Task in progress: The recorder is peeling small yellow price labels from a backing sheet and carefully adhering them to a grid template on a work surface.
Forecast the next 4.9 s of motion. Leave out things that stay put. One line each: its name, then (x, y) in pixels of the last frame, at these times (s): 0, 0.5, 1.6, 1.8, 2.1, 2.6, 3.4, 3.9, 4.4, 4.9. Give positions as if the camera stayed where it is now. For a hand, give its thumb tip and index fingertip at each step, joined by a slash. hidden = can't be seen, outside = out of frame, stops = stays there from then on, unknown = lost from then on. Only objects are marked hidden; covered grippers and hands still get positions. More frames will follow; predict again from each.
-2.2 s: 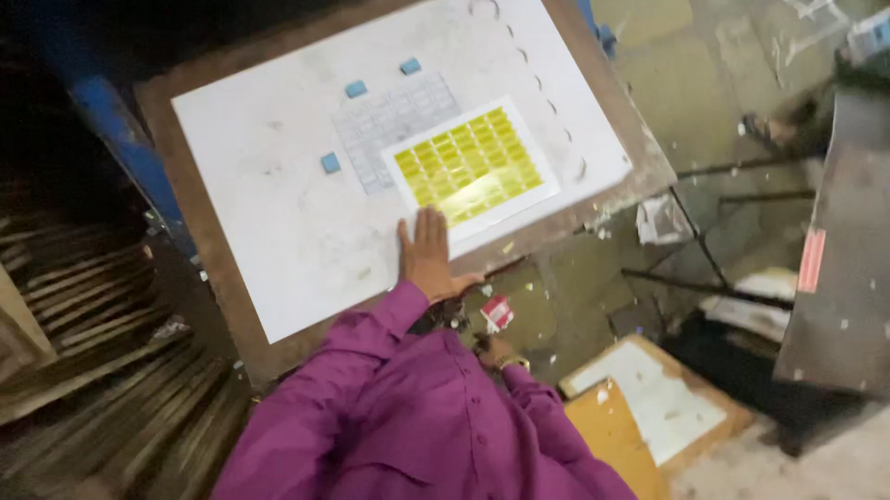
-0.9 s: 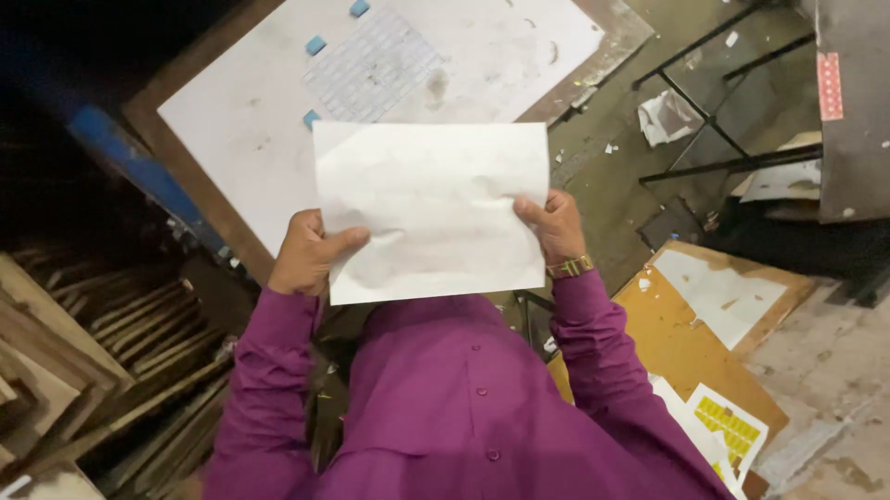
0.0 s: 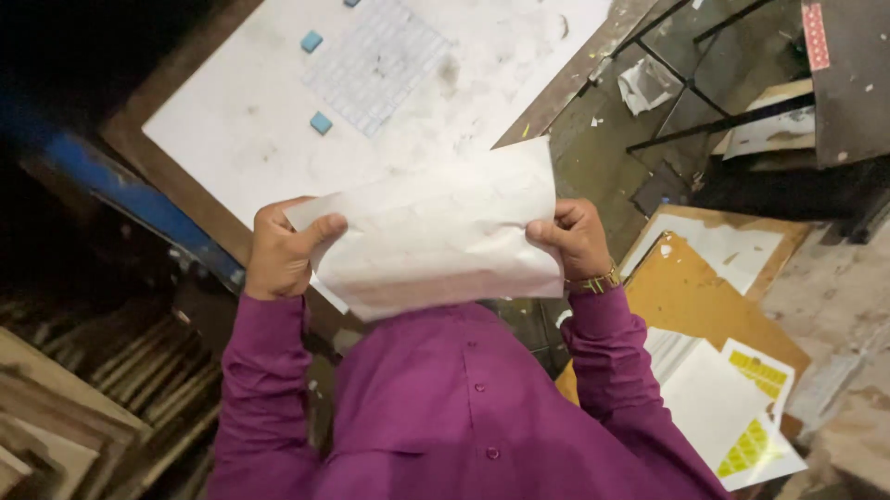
white sheet of yellow labels: (434, 233) (423, 215) (422, 184) (424, 186) (428, 188) (421, 190) (422, 197) stops
left hand: (340, 220)/(341, 208) (319, 203)/(328, 192) (450, 269)/(452, 251) (450, 273)/(453, 260) (450, 265)/(452, 254) (462, 284)/(460, 272) (450, 254)/(450, 247) (446, 245)/(444, 234) (456, 257)/(455, 247) (454, 263)/(455, 251)
right hand: (533, 227)/(523, 216) (533, 189)/(517, 190) (467, 270)/(470, 256) (466, 271)/(471, 249) (466, 277)/(470, 255) (466, 279)/(467, 259) (467, 262)/(479, 232) (469, 264)/(477, 243) stops

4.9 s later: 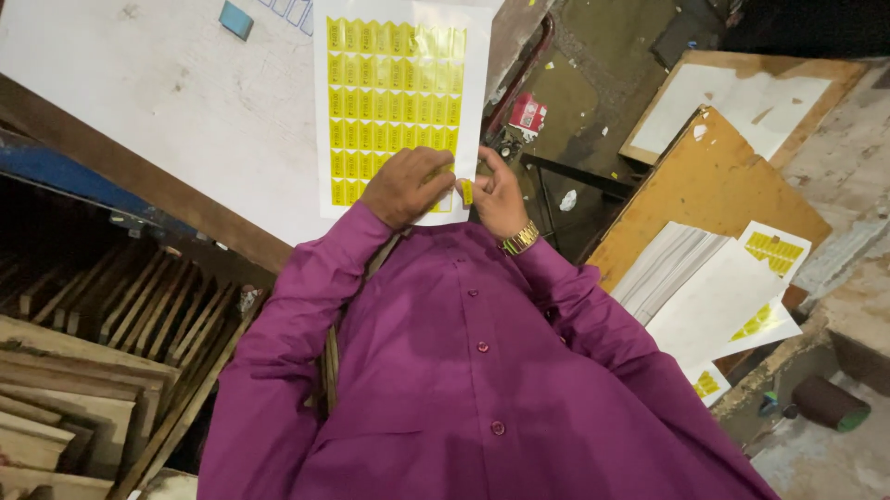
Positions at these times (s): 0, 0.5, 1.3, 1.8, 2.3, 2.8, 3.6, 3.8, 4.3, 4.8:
white sheet of yellow labels: (399, 111) (393, 112) (388, 114) (385, 117) (385, 117) (385, 117) (385, 117) (385, 117) (392, 93) (409, 104)
small yellow price label: (466, 192) (462, 194) (464, 189) (468, 189) (468, 188) (497, 188) (462, 182) (464, 174) (475, 94) hidden
small yellow label piece: hidden (445, 173) (435, 167) (429, 163) (446, 176) (436, 177) (435, 165) (435, 157) (449, 73) outside
left hand: (448, 190)/(448, 176) (445, 173)/(438, 152) (430, 163)/(414, 137) (428, 174)/(423, 140) (439, 180)/(438, 175) (429, 176)/(438, 174) (411, 174)/(428, 165) (417, 176)/(413, 151) (395, 160)/(343, 105) (352, 77)/(334, 42)
right hand: (460, 182)/(467, 150) (458, 182)/(467, 148) (457, 179)/(467, 145) (463, 174)/(462, 150) (457, 177)/(457, 173) (473, 175)/(474, 164) (448, 170)/(464, 120) (447, 160)/(468, 107) (462, 80)/outside outside

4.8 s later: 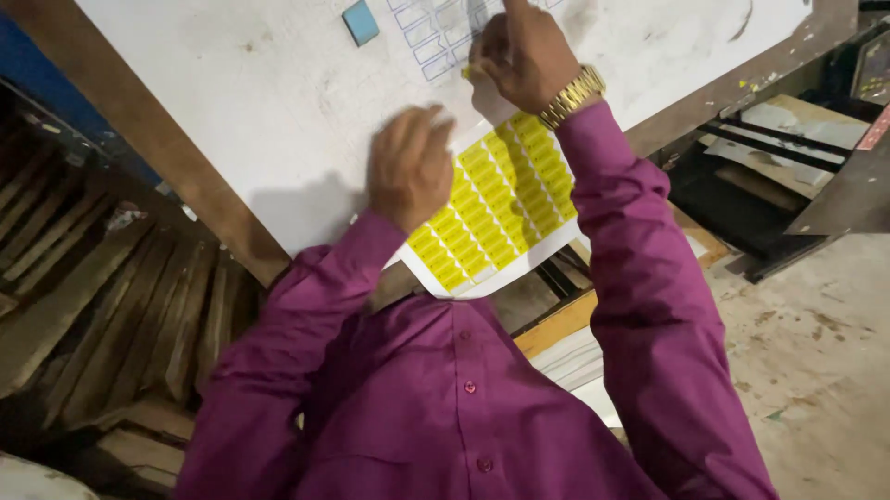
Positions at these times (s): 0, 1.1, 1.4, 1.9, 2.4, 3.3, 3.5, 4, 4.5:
small yellow price label: hidden hidden hidden hidden (525, 264) (481, 329) (475, 293) stops
small yellow label piece: (473, 69) (458, 62) (455, 60) (451, 95) stops
left hand: (454, 161)/(461, 130) (442, 135)/(444, 69) (440, 133)/(446, 71) (434, 125)/(434, 81) (492, 244)/(485, 222) (481, 321)/(472, 316) (479, 280)/(491, 272) (473, 289)/(487, 282) (487, 269)/(491, 263)
right hand: (482, 58)/outside (468, 38)/(483, 7) (483, 46)/outside (462, 70)/outside (527, 246)/(509, 225) (482, 317)/(516, 289) (474, 287)/(495, 263) (475, 284)/(501, 256) (474, 281)/(496, 254)

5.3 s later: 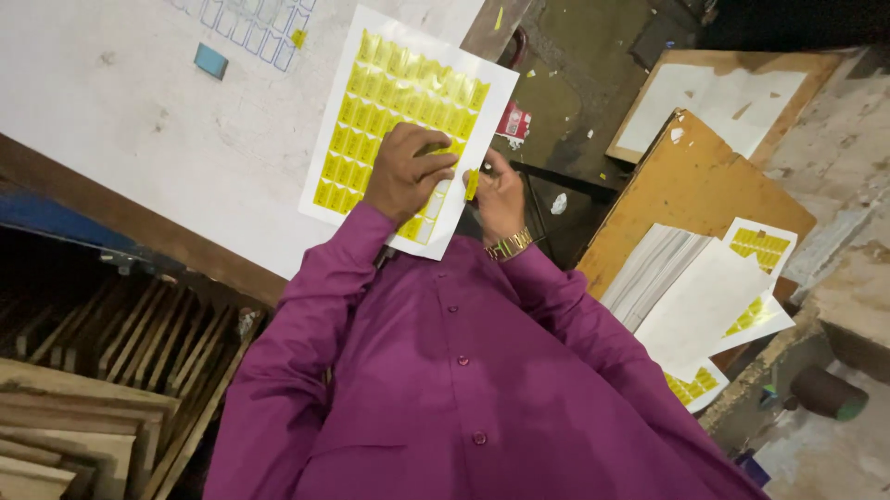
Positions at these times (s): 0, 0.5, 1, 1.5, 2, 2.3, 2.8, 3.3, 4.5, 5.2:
small yellow price label: (471, 183) (473, 188) (474, 190) (479, 174) (477, 175) (479, 174) (474, 175) (471, 177) (492, 164) hidden
small yellow label piece: hidden hidden hidden hidden hidden hidden hidden (458, 144) (439, 149) (448, 178)
left hand: (452, 177)/(452, 161) (448, 165)/(448, 161) (466, 211)/(470, 191) (456, 158)/(458, 144) (453, 140)/(451, 134) (452, 150)/(458, 137) (461, 146)/(460, 137) (465, 139)/(458, 131) (439, 130)/(429, 119) (433, 180)/(434, 167)
right hand: (467, 173)/(475, 147) (464, 179)/(479, 144) (467, 179)/(472, 153) (474, 160)/(489, 128) (471, 159)/(496, 123) (474, 158)/(500, 123) (471, 160)/(487, 126) (468, 160)/(480, 130) (493, 148)/(516, 119) (459, 182)/(466, 154)

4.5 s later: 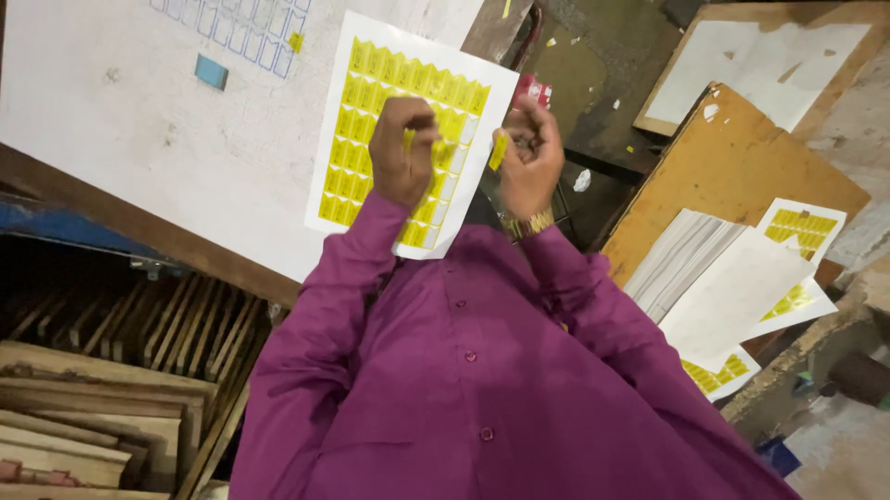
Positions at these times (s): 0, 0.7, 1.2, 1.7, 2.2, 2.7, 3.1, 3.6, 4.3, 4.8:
white sheet of yellow labels: (407, 135) (407, 135) (407, 135) (407, 135) (407, 135) (407, 135) (407, 135) (398, 139) (398, 129) (409, 116)
small yellow price label: (498, 150) hidden hidden (482, 202) (483, 203) (484, 204) (485, 196) (492, 178) (502, 151) (459, 100)
small yellow label piece: (437, 142) (448, 174) (442, 186) (441, 178) (456, 206) (460, 178) (465, 176) (471, 156) (482, 136) (445, 81)
left hand: (436, 122)/(425, 110) (431, 177)/(431, 163) (436, 190)/(434, 188) (422, 176)/(434, 180) (440, 200)/(450, 197) (435, 179)/(452, 177) (437, 178)/(455, 176) (419, 181)/(410, 150) (418, 163)/(407, 133) (425, 145)/(413, 115)
right hand: (499, 132)/(523, 99) (460, 176)/(466, 146) (451, 188)/(449, 178) (475, 183)/(487, 139) (467, 201)/(493, 137) (475, 181)/(497, 133) (476, 174)/(497, 127) (486, 148)/(514, 68) (494, 135)/(517, 42) (448, 76)/outside

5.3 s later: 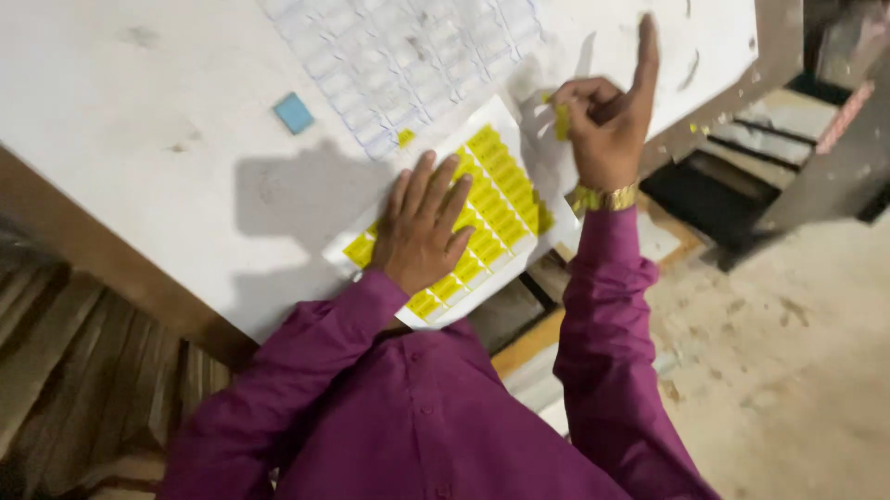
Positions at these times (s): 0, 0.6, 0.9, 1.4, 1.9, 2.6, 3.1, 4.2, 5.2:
white sheet of yellow labels: (459, 219) (458, 203) (457, 209) (445, 218) (445, 218) (445, 218) (445, 218) (457, 223) (420, 253)
small yellow price label: (562, 121) (579, 147) (530, 97) (503, 86) (496, 89) (532, 83) (562, 276) (506, 310) (500, 301)
small yellow label piece: (548, 99) (558, 125) (508, 77) (486, 73) (481, 69) (469, 74) (469, 74) (469, 74) hidden
left hand: (468, 232)/(465, 178) (479, 221)/(484, 165) (478, 155)/(474, 110) (464, 121)/(469, 72) (459, 123)/(471, 65) (458, 132)/(479, 68) (497, 208)/(492, 180) (520, 274)/(546, 253) (516, 304)/(521, 300)
right hand: (564, 96)/(649, 29) (585, 128)/(663, 66) (534, 74)/outside (502, 63)/outside (496, 61)/outside (532, 62)/outside (559, 256)/(551, 246) (507, 306)/(528, 280) (503, 295)/(520, 265)

